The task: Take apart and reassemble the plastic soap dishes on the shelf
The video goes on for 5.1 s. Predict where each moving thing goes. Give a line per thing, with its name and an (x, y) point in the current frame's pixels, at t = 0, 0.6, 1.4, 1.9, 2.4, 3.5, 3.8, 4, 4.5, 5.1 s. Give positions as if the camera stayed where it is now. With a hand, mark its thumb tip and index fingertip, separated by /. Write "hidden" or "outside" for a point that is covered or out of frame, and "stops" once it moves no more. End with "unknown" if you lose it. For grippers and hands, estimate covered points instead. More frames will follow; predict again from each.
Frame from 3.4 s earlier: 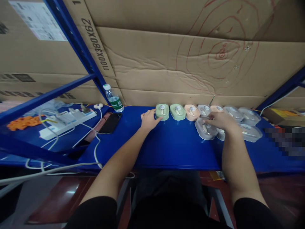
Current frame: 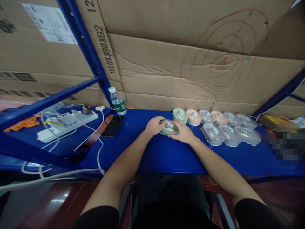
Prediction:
green slotted soap dish body: (169, 130) (173, 132) (171, 131) (169, 129) (170, 126) (154, 109) (151, 114) (147, 115) (151, 117) (149, 114)
clear soap dish lid: (169, 126) (174, 125) hidden hidden (133, 114) stops
cream soap dish base: hidden hidden hidden hidden hidden (171, 130) (170, 129) (172, 130) (169, 129) (160, 122)
right hand: (169, 136)/(170, 124) (180, 125)/(183, 112) (171, 129)/(170, 119) (169, 140)/(168, 124) (170, 135)/(168, 121) (171, 129)/(171, 121) (170, 132)/(170, 126) (175, 129)/(174, 124) (176, 138)/(175, 132) (167, 142)/(162, 130)

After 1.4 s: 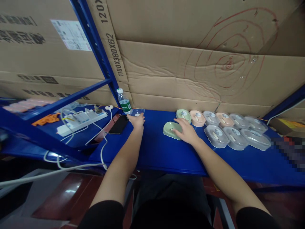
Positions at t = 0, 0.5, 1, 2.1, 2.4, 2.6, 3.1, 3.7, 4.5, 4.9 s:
green slotted soap dish body: (172, 130) (171, 129) (171, 126) (157, 109) (153, 114) (150, 114) (153, 116) (150, 113) stops
cream soap dish base: hidden hidden hidden (172, 129) (171, 129) (173, 129) (170, 128) (162, 121) (164, 116) (165, 116)
right hand: (173, 129)/(172, 119) (171, 139)/(170, 124) (172, 134)/(170, 121) (173, 129)/(173, 121) (172, 132)/(172, 126) (177, 129)/(176, 124) (178, 138)/(177, 132) (168, 141)/(164, 130) (178, 125)/(181, 119) (177, 126)/(182, 120)

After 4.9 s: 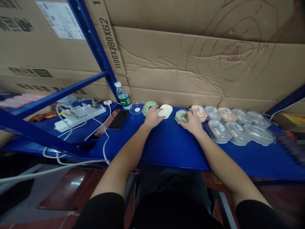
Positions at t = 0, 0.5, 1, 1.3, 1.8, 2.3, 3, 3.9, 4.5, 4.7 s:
green slotted soap dish body: (182, 117) (184, 120) (184, 120) (184, 120) (184, 120) (183, 118) (183, 118) (174, 118) (176, 110) (178, 115)
clear soap dish lid: (182, 115) (184, 111) (181, 120) (176, 111) (168, 103) (137, 106) stops
left hand: (164, 117)/(162, 110) (172, 120)/(171, 106) (174, 119)/(177, 108) (168, 113)/(166, 104) (166, 115)/(161, 111) (141, 109)/(136, 108) (142, 112)/(136, 108) (176, 124)/(171, 108) (168, 114)/(168, 113) (174, 118)/(172, 109)
right hand: (178, 122)/(183, 115) (181, 116)/(183, 108) (185, 110)/(179, 116) (185, 110)/(183, 110) (188, 109)/(188, 107) (179, 120)/(178, 115) (180, 124)/(182, 114) (177, 120)/(178, 121) (184, 114)/(184, 109) (186, 110)/(187, 114)

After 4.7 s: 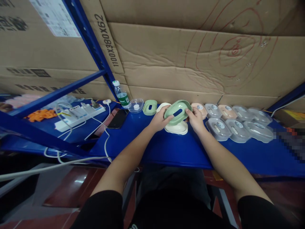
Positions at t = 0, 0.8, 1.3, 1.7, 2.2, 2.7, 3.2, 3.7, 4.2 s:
green slotted soap dish body: (177, 113) (150, 104) stops
cream soap dish base: (177, 128) (176, 127) (176, 125) (176, 125) (175, 125) (175, 126) (172, 108) (166, 100) (170, 106)
left hand: (173, 116)/(171, 107) (151, 109)/(147, 107) (152, 111)/(147, 107) (154, 110)/(147, 110) (151, 112)/(147, 110) (161, 113)/(160, 110) (159, 111)/(160, 110) (166, 111)/(165, 109) (165, 113)/(166, 110)
right hand: (185, 108)/(186, 112) (180, 123)/(180, 122) (182, 120)/(182, 121) (182, 121)/(181, 120) (181, 121)/(181, 120) (180, 123)/(183, 125) (177, 112)/(178, 114) (171, 107)/(172, 110) (180, 101)/(177, 106)

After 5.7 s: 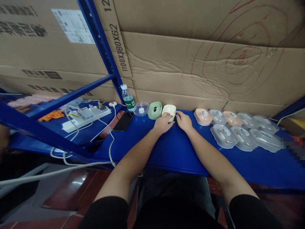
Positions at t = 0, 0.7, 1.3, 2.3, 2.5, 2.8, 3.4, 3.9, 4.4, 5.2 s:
peach slotted soap dish body: (203, 117) (193, 118) (184, 127) (184, 127) (184, 127) (183, 127) (184, 124) (183, 126) (183, 124) (184, 122)
clear soap dish lid: (203, 114) (194, 116) (186, 119) (139, 103) (140, 105) (141, 108) stops
left hand: (173, 122)/(173, 117) (177, 123)/(177, 118) (178, 121)/(179, 113) (143, 108)/(139, 107) (144, 110)/(140, 109) (146, 111)/(141, 109) (175, 125)/(173, 113) (177, 136)/(178, 118) (180, 135)/(179, 117) (179, 129)/(180, 120)
right hand: (177, 115)/(175, 111) (191, 122)/(192, 118) (186, 123)/(188, 115) (190, 120)/(189, 116) (188, 122)/(187, 117) (183, 128)/(183, 121) (182, 132)/(182, 119) (183, 132)/(183, 121) (184, 128)/(184, 120) (187, 120)/(187, 117)

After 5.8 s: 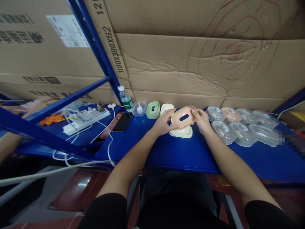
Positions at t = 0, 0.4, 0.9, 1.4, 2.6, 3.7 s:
peach slotted soap dish body: (183, 118) (166, 99) (152, 105) stops
cream soap dish base: (181, 132) (181, 132) (181, 129) (180, 117) (168, 111) (166, 111)
left hand: (179, 127)/(176, 111) (164, 112)/(160, 109) (154, 111)/(149, 110) (176, 123)/(175, 116) (166, 118)/(165, 114) (167, 119)/(163, 110)
right hand: (192, 109)/(192, 113) (189, 113)/(188, 112) (188, 125)/(188, 126) (188, 118)/(189, 121) (172, 125)/(174, 113) (174, 124)/(176, 107)

